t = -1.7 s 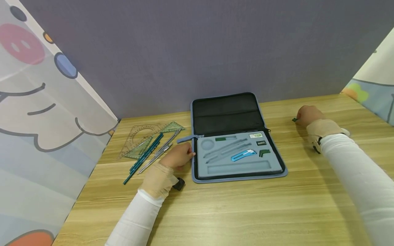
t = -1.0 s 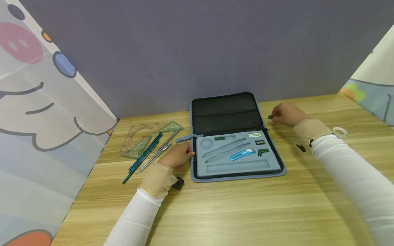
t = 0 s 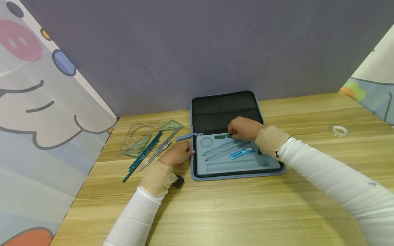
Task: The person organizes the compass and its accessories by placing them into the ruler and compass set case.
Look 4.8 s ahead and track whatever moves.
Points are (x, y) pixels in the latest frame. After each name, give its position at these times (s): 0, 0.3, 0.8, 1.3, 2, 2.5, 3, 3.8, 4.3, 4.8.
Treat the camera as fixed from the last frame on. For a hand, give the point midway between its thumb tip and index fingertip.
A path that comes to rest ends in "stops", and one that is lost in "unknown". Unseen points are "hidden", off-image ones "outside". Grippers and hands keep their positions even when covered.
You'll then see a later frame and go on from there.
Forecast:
white tape roll: (340, 131) (340, 131) (340, 131) (340, 131) hidden hidden (324, 129) (269, 127) (232, 137) (209, 141)
right hand: (233, 138) (232, 137) (233, 137) (268, 128) (324, 124) unknown

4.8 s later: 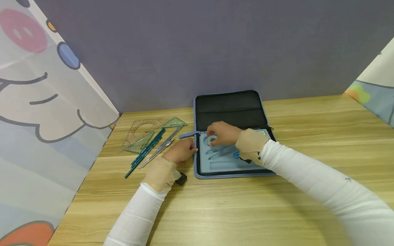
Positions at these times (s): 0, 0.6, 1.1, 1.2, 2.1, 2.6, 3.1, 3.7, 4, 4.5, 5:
left hand: (195, 153) (195, 153) (195, 153) (195, 153) (194, 153) (194, 153) (195, 154) (196, 154) (196, 155) (172, 143) (153, 158)
right hand: (209, 142) (205, 143) (205, 144) (205, 144) (240, 128) (272, 135) (278, 139) (279, 141) stops

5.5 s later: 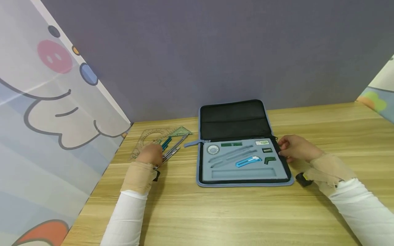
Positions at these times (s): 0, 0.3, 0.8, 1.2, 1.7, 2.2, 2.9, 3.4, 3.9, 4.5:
long silver compass: (166, 158) (167, 160) (170, 160) (172, 159) (171, 158) (184, 157) (229, 158) (235, 156) stops
left hand: (156, 166) (157, 164) (162, 167) (166, 165) (165, 163) (177, 161) (212, 164) (226, 158) (229, 158) (230, 162)

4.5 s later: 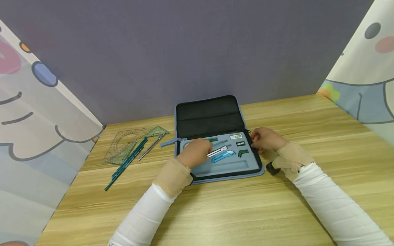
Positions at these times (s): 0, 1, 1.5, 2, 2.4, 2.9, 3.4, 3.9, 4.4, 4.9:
slim silver divider compass: (152, 147) (152, 147) (152, 147) (152, 147) (152, 147) (152, 147) (156, 143) (157, 146) (163, 146) (202, 149)
left hand: (206, 159) (208, 155) (204, 155) (206, 154) (202, 154) (153, 149) (148, 150) (152, 153) (159, 150) (195, 154)

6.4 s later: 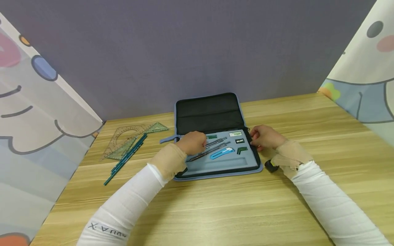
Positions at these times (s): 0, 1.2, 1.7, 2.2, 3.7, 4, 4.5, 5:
green pencil: (122, 164) hidden hidden (127, 158) (183, 157) (203, 160) (219, 165) (219, 166)
left hand: (202, 152) (169, 146) (134, 158) (121, 161) (177, 161) (200, 162) (218, 166) (219, 167)

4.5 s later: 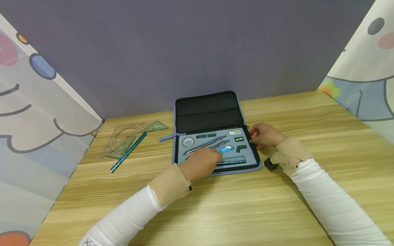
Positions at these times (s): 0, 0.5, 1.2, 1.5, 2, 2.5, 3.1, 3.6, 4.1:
green pencil: (129, 153) (129, 153) (129, 153) (129, 153) (129, 155) (129, 153) (154, 152) (178, 153) (197, 158)
left hand: (217, 165) (218, 166) (157, 153) (128, 156) (121, 162) (123, 160) (147, 154) (168, 157) (187, 162)

